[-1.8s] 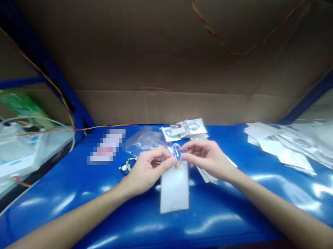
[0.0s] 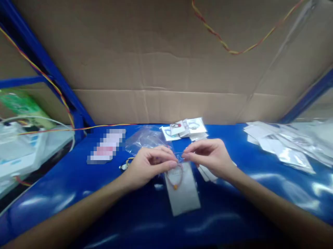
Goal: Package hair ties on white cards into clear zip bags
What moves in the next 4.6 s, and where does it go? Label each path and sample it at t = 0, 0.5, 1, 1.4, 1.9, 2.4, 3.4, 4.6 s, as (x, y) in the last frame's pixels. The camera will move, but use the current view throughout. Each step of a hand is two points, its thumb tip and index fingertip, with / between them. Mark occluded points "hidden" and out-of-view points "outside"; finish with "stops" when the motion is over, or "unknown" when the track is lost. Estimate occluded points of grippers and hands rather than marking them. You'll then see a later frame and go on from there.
clear zip bag with white card: (182, 187) (180, 187) (181, 185) (185, 186) (177, 176) (176, 170) (174, 167) (175, 170)
pink hair tie with orange bead: (175, 176) (174, 175) (175, 177) (178, 179) (175, 169) (172, 164) stops
left hand: (178, 164)/(179, 164) (177, 161)/(174, 147) (176, 163)/(175, 150) (178, 174)/(176, 148) (174, 156)/(164, 141) (169, 153)/(170, 151) (173, 152)/(172, 148) (173, 151)/(174, 152)
right hand: (182, 156)/(184, 155) (184, 155)/(184, 156) (186, 154)/(184, 156) (186, 155)/(185, 157) (186, 148)/(188, 136) (184, 153)/(184, 148) (181, 153)/(180, 150) (180, 150)/(182, 154)

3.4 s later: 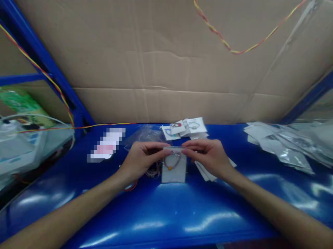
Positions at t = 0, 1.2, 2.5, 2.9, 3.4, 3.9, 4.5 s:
clear zip bag with white card: (174, 166) (175, 169) (184, 125) (194, 123) stops
pink hair tie with orange bead: (172, 160) (172, 161) (180, 121) (189, 120) stops
clear zip bag: hidden hidden hidden hidden (157, 135) (155, 135) (177, 155)
left hand: (173, 151)/(173, 147) (174, 150)/(175, 150) (162, 144)/(162, 136) (161, 150)/(163, 139) (157, 143)/(165, 135) (151, 135)/(152, 139) (168, 168)/(175, 167)
right hand: (182, 152)/(181, 149) (181, 149)/(183, 153) (194, 132)/(194, 127) (204, 125)/(205, 122) (205, 128)/(206, 130) (192, 149)/(190, 150) (189, 158)/(183, 157)

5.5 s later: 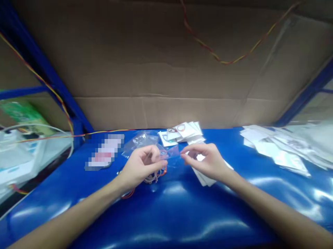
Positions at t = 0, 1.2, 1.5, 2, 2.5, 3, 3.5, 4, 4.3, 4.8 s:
clear zip bag: (169, 163) (167, 188) (165, 190) (173, 191) (171, 189) (172, 189) (173, 201) (174, 195) (174, 196) (171, 193)
white card: (206, 163) (206, 163) (206, 163) (206, 163) (206, 163) (208, 164) (179, 147) (176, 152) (177, 154) (174, 164)
left hand: (170, 162)/(152, 163) (175, 170)/(172, 170) (174, 170)/(168, 170) (175, 171)/(170, 178) (175, 171)/(169, 176) (175, 170)/(169, 175) (176, 182)/(172, 185) (176, 179)/(175, 179) (176, 177)/(174, 177) (175, 171)/(173, 175)
right hand: (183, 156)/(181, 156) (175, 173)/(176, 172) (176, 176)/(175, 172) (174, 174)/(178, 177) (192, 154)/(199, 153) (201, 151)/(201, 154) (186, 142)/(189, 141) (185, 147)/(185, 140) (186, 150)/(182, 136) (182, 155)/(176, 142)

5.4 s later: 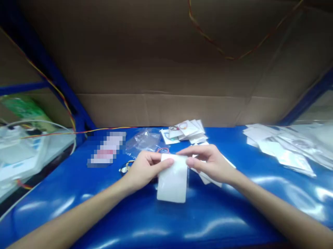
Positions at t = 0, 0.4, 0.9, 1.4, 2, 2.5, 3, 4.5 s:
white card: (173, 178) (173, 180) (173, 189) (174, 186) (179, 187) (178, 182) (177, 174) (176, 181)
left hand: (175, 161)/(177, 165) (175, 161)/(177, 167) (175, 161)/(174, 169) (177, 169)/(175, 166) (180, 178)/(176, 169) (181, 178)/(177, 165) (183, 179)/(181, 178) (182, 179)/(183, 157)
right hand: (182, 161)/(176, 157) (180, 165)/(176, 159) (178, 172)/(178, 169) (179, 172)/(182, 167) (179, 175)/(180, 173) (179, 169)/(181, 169) (182, 162)/(184, 160) (185, 162)/(185, 165)

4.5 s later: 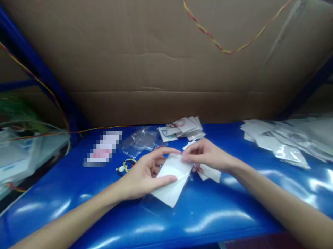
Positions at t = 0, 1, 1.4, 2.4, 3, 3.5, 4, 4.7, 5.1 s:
clear zip bag: (166, 187) (169, 187) (172, 192) (165, 192) (166, 191) (167, 188) (167, 184) (167, 185) (170, 186)
white card: (172, 180) (182, 120) (185, 128) (182, 151) (181, 158) (175, 165) (170, 172) (168, 175) (170, 184)
left hand: (179, 178)/(179, 155) (176, 176)/(173, 157) (175, 171)/(171, 157) (175, 172)/(169, 169) (177, 173)/(172, 170) (176, 168)/(171, 162) (175, 162)/(167, 157) (174, 163)/(167, 154) (173, 162)/(168, 158)
right hand: (181, 161)/(181, 163) (204, 125)/(194, 124) (195, 130)/(201, 139) (190, 140)/(185, 133) (186, 148)/(182, 137) (184, 147)/(175, 141) (177, 162)/(171, 146) (176, 161)/(175, 157) (179, 155)/(178, 157)

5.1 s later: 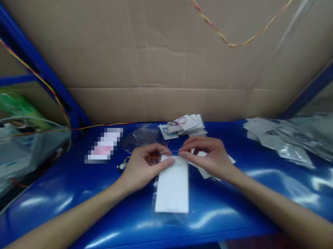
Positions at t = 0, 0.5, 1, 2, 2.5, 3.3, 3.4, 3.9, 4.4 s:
clear zip bag: (172, 186) (167, 188) (149, 151) (157, 166) (162, 174) (168, 180) (169, 183) stops
white card: (172, 184) (167, 190) (149, 153) (157, 169) (162, 176) (168, 182) (169, 185) stops
red-orange hair tie: hidden hidden hidden (174, 157) (179, 155) (178, 152) (179, 152) (174, 155) (173, 149)
left hand: (175, 160)/(170, 156) (175, 159)/(170, 160) (142, 128)/(138, 130) (157, 139)/(152, 140) (163, 145)/(157, 145) (170, 153)/(164, 154) (171, 156)/(165, 157) (172, 159)/(166, 159) (173, 158)/(167, 157)
right hand: (182, 154)/(180, 155) (179, 158)/(178, 158) (176, 167)/(168, 168) (175, 169)/(178, 170) (182, 165)/(183, 168) (182, 153)/(181, 151) (182, 149)/(182, 148) (178, 162)/(174, 153) (176, 166)/(175, 161)

